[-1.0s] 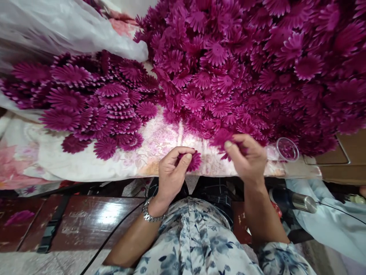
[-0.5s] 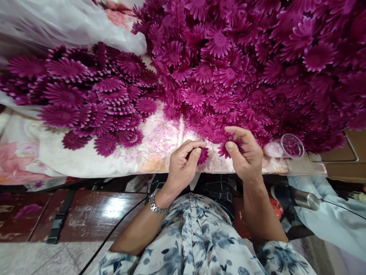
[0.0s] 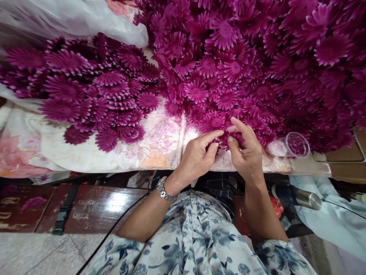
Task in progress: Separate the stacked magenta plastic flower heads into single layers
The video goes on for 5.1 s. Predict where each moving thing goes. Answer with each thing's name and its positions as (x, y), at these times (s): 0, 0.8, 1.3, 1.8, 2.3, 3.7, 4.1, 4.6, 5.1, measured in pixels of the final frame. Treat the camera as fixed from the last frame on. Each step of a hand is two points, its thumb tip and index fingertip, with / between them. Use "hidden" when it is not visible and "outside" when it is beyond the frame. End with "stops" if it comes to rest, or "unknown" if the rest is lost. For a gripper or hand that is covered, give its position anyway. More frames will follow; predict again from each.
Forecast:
stack of magenta plastic flower heads: (213, 147) (205, 159) (206, 168) (208, 165) (205, 166) (191, 161) (202, 155) (207, 152) (207, 156)
left hand: (215, 144)/(226, 135) (215, 153)/(214, 152) (215, 158)/(214, 158) (214, 159)/(211, 161) (210, 159)/(209, 160) (194, 144)/(194, 141) (201, 147)/(195, 139) (212, 153)/(211, 150) (213, 160)/(214, 158)
right hand: (231, 139)/(231, 119) (219, 151)/(219, 151) (223, 150)/(223, 160) (217, 154)/(219, 161) (215, 158)/(214, 154) (220, 132)/(217, 122) (213, 156)/(212, 145) (211, 155)/(217, 144) (210, 154)/(209, 156)

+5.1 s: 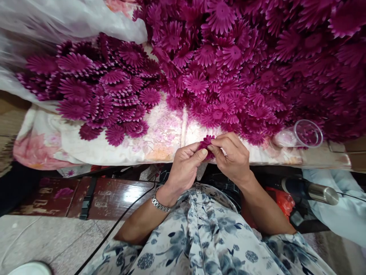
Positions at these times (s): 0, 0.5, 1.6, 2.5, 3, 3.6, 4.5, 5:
stack of magenta plastic flower heads: (208, 147) (203, 148) (200, 144) (201, 149) (202, 154) (201, 154) (202, 161) (202, 164)
left hand: (213, 150)/(214, 149) (204, 145)/(204, 152) (199, 140)/(202, 144) (205, 149)/(203, 150) (205, 151)/(204, 154) (206, 150)/(203, 140) (206, 155)/(206, 151) (208, 156)/(207, 153)
right hand: (211, 145)/(210, 147) (238, 123)/(232, 125) (211, 137)/(209, 143) (237, 109)/(243, 95) (211, 142)/(211, 149) (215, 142)/(212, 144) (212, 150)/(214, 158) (211, 155)/(209, 155)

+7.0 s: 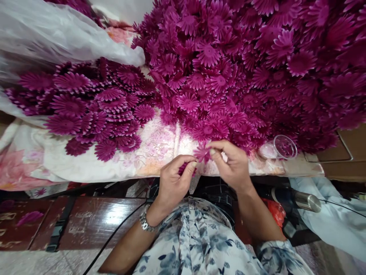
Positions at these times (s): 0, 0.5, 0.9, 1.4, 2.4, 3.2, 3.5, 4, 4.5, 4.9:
stack of magenta plastic flower heads: (186, 167) (190, 160) (192, 160) (192, 162) (189, 160) (190, 160) (188, 158) (190, 160) (190, 157) (190, 160)
single magenta flower layer: hidden hidden hidden hidden hidden hidden hidden hidden (204, 145) (199, 154)
left hand: (194, 162)/(197, 163) (194, 159)/(192, 149) (197, 162)/(196, 151) (195, 161)/(194, 151) (193, 159)/(193, 149) (195, 159)/(194, 148) (192, 156)/(191, 147) (194, 160)/(192, 149) (190, 156)/(188, 143) (194, 159)/(191, 149)
right hand: (213, 147)/(205, 144) (195, 163)/(194, 160) (199, 159)/(195, 163) (197, 162)/(195, 163) (197, 153)/(195, 157) (199, 153)/(196, 157) (195, 157)/(195, 156) (199, 153)/(197, 158) (209, 142)/(208, 146) (207, 147)/(206, 154)

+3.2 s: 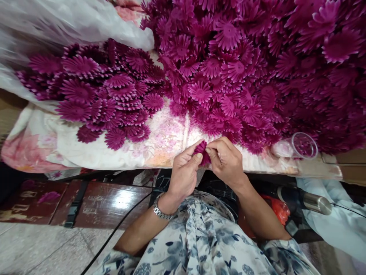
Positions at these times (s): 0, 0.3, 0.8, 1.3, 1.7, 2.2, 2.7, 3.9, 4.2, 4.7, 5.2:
single magenta flower layer: hidden hidden hidden (217, 138) (211, 147) hidden hidden hidden hidden hidden hidden
left hand: (208, 152)/(206, 141) (205, 149)/(204, 140) (207, 153)/(204, 141) (203, 149)/(200, 136) (207, 152)/(203, 141) (204, 151)/(201, 143) (203, 147)/(199, 145) (213, 154)/(212, 150) (205, 152)/(204, 145) (203, 148)/(200, 140) (205, 147)/(202, 139)
right hand: (211, 146)/(208, 150) (207, 150)/(208, 149) (211, 147)/(209, 151) (223, 135)/(221, 139) (221, 141)/(219, 147) (207, 150)/(208, 149) (225, 131)/(226, 126) (215, 150)/(211, 155) (234, 135)/(230, 143) (296, 138)/(300, 130) (281, 155)/(283, 148)

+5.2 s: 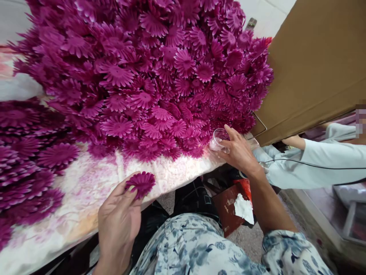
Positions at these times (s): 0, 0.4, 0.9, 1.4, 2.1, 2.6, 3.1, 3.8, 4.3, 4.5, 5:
stack of magenta plastic flower heads: (140, 185) (141, 185) (148, 189) (153, 186) (164, 180) (158, 187) (143, 194) (140, 188) (140, 190) (144, 192) (142, 193)
left hand: (139, 183)/(135, 175) (141, 184)/(138, 176) (142, 190)/(141, 181) (149, 184)/(147, 176) (161, 177)/(158, 174) (157, 185)/(153, 179) (141, 195)/(143, 182) (141, 188)/(143, 177) (142, 189)/(145, 180) (144, 191)/(147, 179) (140, 192)/(141, 181)
right hand: (216, 151)/(216, 145) (230, 150)/(233, 147) (186, 180)/(184, 184) (218, 150)/(220, 145) (243, 145)/(244, 139) (185, 180)/(182, 182) (150, 189)/(150, 192) (146, 188)/(149, 188) (143, 193)/(146, 190) (146, 188)/(150, 191) (180, 130)/(183, 126)

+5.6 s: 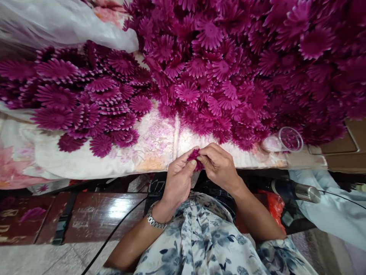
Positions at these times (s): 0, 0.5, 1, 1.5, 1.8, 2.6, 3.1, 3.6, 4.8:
stack of magenta plastic flower heads: (196, 159) (196, 156) (201, 158) (195, 158) (197, 159) (194, 157) (195, 156) (194, 152) (190, 154)
left hand: (202, 158)/(200, 148) (198, 153)/(196, 145) (200, 156)/(200, 147) (197, 155)/(199, 148) (198, 156)/(199, 148) (198, 155)/(198, 146) (195, 154)/(196, 147) (195, 150)/(195, 144) (191, 153)/(192, 144)
right hand: (201, 156)/(198, 160) (242, 125)/(241, 120) (217, 142)/(215, 145) (198, 157)/(199, 155) (226, 135)/(225, 135) (205, 148)/(203, 152) (225, 107)/(224, 112) (212, 136)/(213, 133) (203, 135)/(205, 140)

